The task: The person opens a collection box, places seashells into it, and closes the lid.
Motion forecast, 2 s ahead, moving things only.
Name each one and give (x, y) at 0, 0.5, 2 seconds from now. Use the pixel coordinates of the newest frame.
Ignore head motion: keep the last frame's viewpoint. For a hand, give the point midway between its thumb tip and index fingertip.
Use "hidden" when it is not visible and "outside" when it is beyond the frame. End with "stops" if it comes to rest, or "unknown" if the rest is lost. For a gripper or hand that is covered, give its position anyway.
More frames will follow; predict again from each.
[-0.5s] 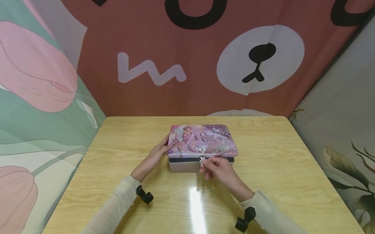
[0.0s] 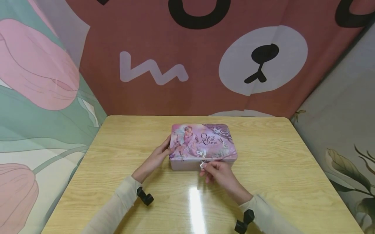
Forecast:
left hand: (173, 140) (177, 147) unknown

